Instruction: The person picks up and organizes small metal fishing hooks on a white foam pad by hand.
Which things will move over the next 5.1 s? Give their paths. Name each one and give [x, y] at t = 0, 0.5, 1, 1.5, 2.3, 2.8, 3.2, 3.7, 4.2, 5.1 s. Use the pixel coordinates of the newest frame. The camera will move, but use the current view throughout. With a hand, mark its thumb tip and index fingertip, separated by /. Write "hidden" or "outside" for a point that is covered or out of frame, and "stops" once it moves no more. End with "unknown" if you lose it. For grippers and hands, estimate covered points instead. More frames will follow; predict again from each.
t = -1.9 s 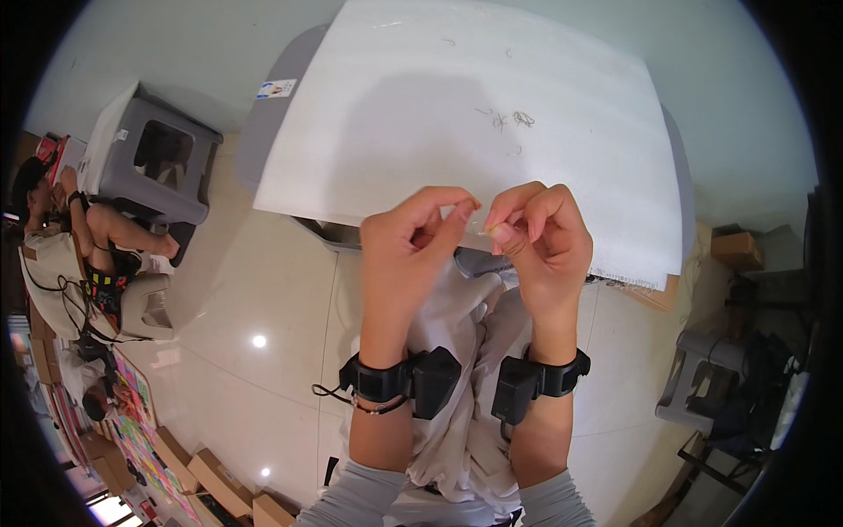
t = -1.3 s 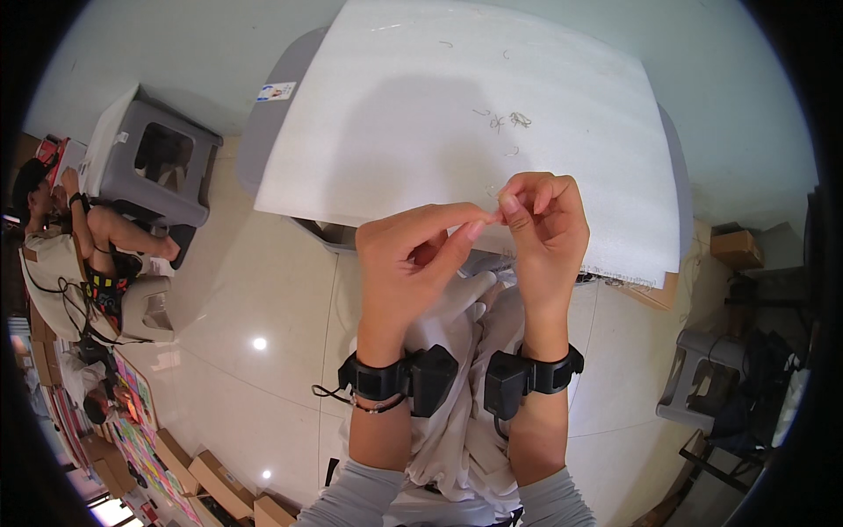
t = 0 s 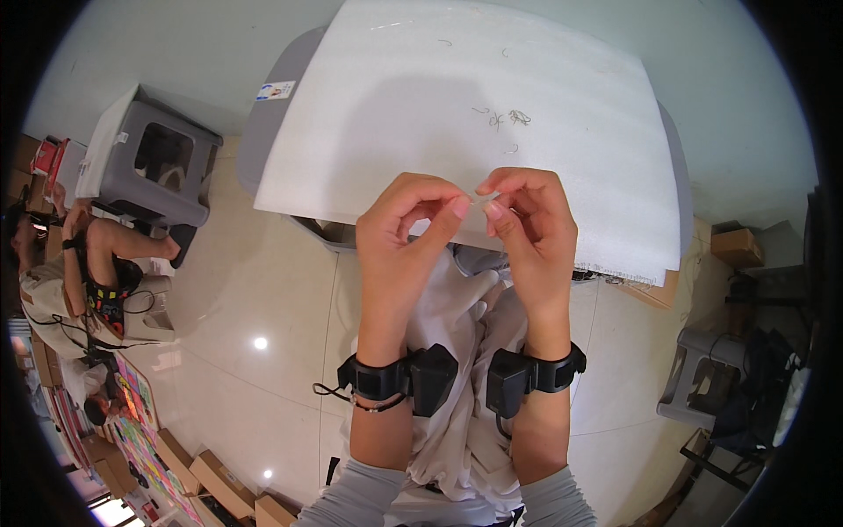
small metal fishing hook: [476, 198] [465, 197] [468, 198] [458, 191] [453, 186] [486, 208] [463, 190] [483, 209] [468, 202] [456, 192]
left hand: [461, 202]/[459, 199] [453, 202]/[449, 199] [455, 203]/[453, 201] [446, 197]/[440, 189] [445, 191]/[440, 191] [475, 213]/[470, 212] [453, 195]/[448, 192] [472, 210]/[466, 209] [458, 202]/[453, 201] [442, 195]/[436, 195]
right hand: [489, 202]/[501, 194] [557, 177]/[520, 211] [539, 179]/[521, 199] [478, 209]/[475, 217] [491, 208]/[490, 210] [502, 192]/[498, 193] [512, 206]/[512, 219] [534, 179]/[520, 194] [574, 175]/[554, 188] [597, 180]/[582, 185]

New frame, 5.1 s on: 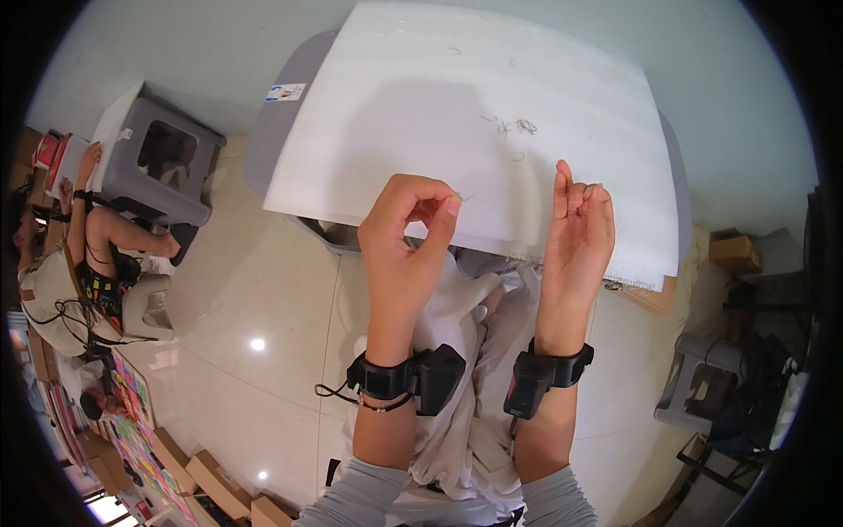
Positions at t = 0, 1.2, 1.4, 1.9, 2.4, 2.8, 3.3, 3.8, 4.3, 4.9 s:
small metal fishing hook: [466, 198] [461, 205] [473, 213] [478, 220] [473, 215] [461, 208] [458, 203] [459, 201] [452, 197] [446, 195]
left hand: [453, 200]/[447, 200] [452, 209]/[447, 207] [463, 212]/[457, 213] [465, 219]/[458, 221] [460, 215]/[454, 215] [453, 207]/[447, 207] [446, 202]/[440, 202] [446, 201]/[440, 202] [443, 199]/[437, 201] [434, 196]/[428, 198]
right hand: [600, 188]/[586, 193] [540, 206]/[518, 229] [581, 197]/[555, 232] [605, 185]/[583, 207] [603, 193]/[578, 215] [500, 195]/[494, 206] [476, 212]/[480, 215] [503, 198]/[506, 205] [488, 213]/[492, 208] [500, 210]/[504, 206]

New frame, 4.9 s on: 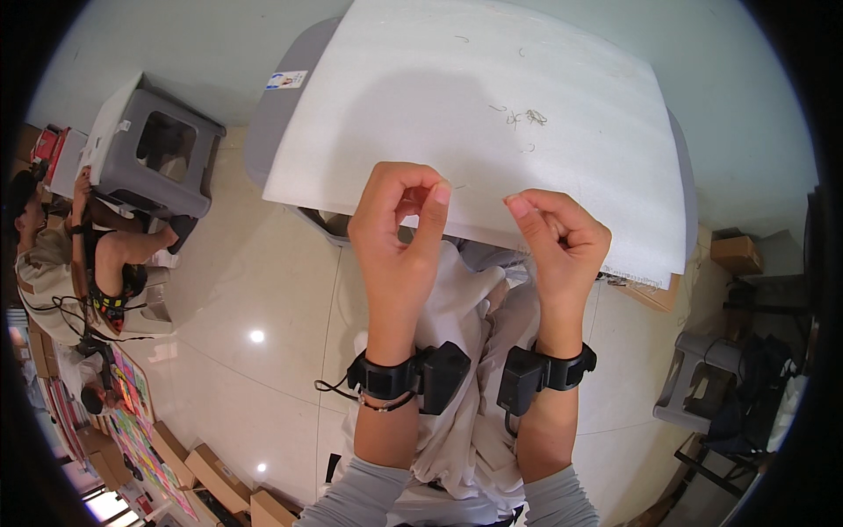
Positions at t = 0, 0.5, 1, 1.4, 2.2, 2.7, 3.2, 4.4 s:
small metal fishing hook: [456, 186] [464, 189] [467, 188] [479, 197] [498, 205] [492, 195] stops
left hand: [442, 187]/[436, 189] [454, 189]/[447, 190] [451, 187]/[448, 186] [468, 194]/[460, 197] [481, 204]/[479, 203] [474, 198]/[473, 194] [479, 201]/[478, 197] [472, 199]/[475, 195]
right hand: [510, 203]/[515, 199] [522, 195]/[525, 194] [508, 204]/[512, 199] [556, 184]/[547, 190] [563, 188]/[559, 178] [500, 212]/[503, 186] [494, 211]/[503, 196] [514, 206]/[519, 184]

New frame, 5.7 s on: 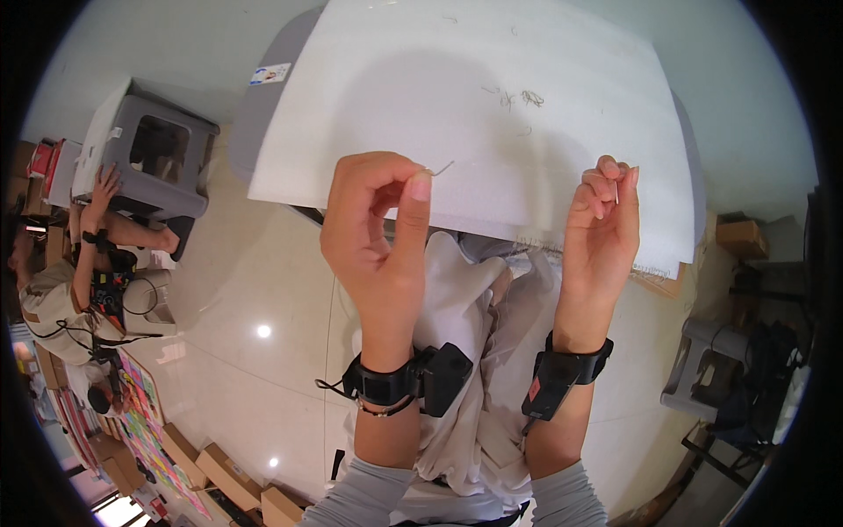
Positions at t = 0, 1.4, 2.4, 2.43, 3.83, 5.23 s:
small metal fishing hook: [441, 169] [477, 182] [481, 182] [481, 182] [488, 166] [500, 168]
left hand: [420, 178]/[417, 177] [455, 185]/[451, 186] [460, 188]/[456, 177] [461, 189]/[458, 178] [456, 196]/[460, 181] [472, 210]/[479, 189]
right hand: [643, 175]/[621, 177] [529, 170]/[523, 131] [481, 189]/[482, 185] [482, 190]/[484, 184] [490, 198]/[495, 173] [497, 204]/[502, 175]

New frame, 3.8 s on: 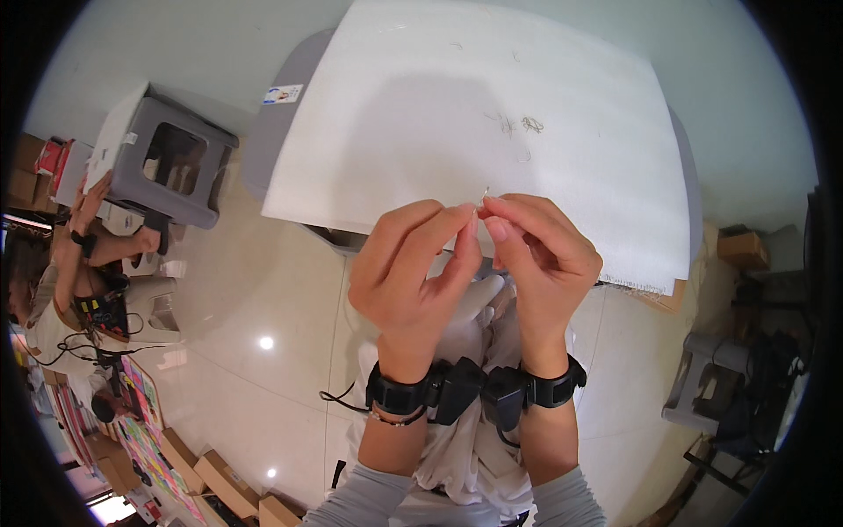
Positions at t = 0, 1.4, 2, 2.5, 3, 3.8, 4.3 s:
small metal fishing hook: [486, 194] [496, 195] [499, 199] [484, 210] [494, 217] [501, 209] [500, 211]
left hand: [456, 220]/[459, 208] [471, 234]/[476, 216] [470, 227]/[472, 210] [459, 214]/[468, 192] [475, 226]/[468, 215] [469, 223]/[466, 211] [465, 220]/[458, 201]
right hand: [487, 223]/[492, 200] [494, 229]/[498, 202] [501, 222]/[498, 205] [490, 229]/[485, 221] [497, 228]/[492, 223] [500, 219]/[501, 207] [498, 222]/[499, 208]

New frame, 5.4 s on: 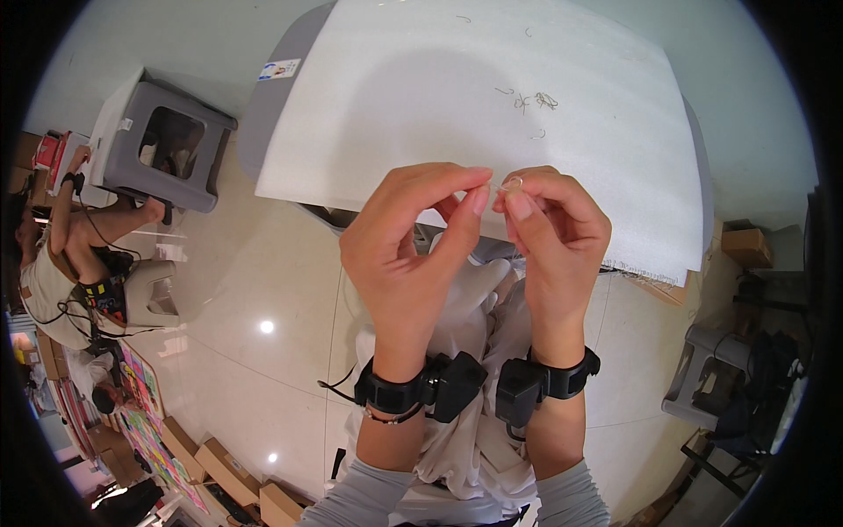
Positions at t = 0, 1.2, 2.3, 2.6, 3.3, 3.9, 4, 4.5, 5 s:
small metal fishing hook: [511, 183] [513, 179] [518, 182] stops
left hand: [471, 198]/[471, 171] [479, 197]/[479, 177] [494, 199]/[485, 186] [495, 202]/[486, 189] [495, 199]/[483, 184] [488, 194]/[488, 178] [486, 192]/[487, 179] [480, 194]/[481, 185] [481, 200]/[485, 188]
right hand: [506, 198]/[511, 187] [512, 187]/[509, 180] [520, 185]/[517, 178] [523, 184]/[522, 176] [513, 195]/[525, 186] [514, 194]/[528, 190] [515, 194]/[528, 190] [511, 197]/[525, 192] [509, 196]/[522, 194]

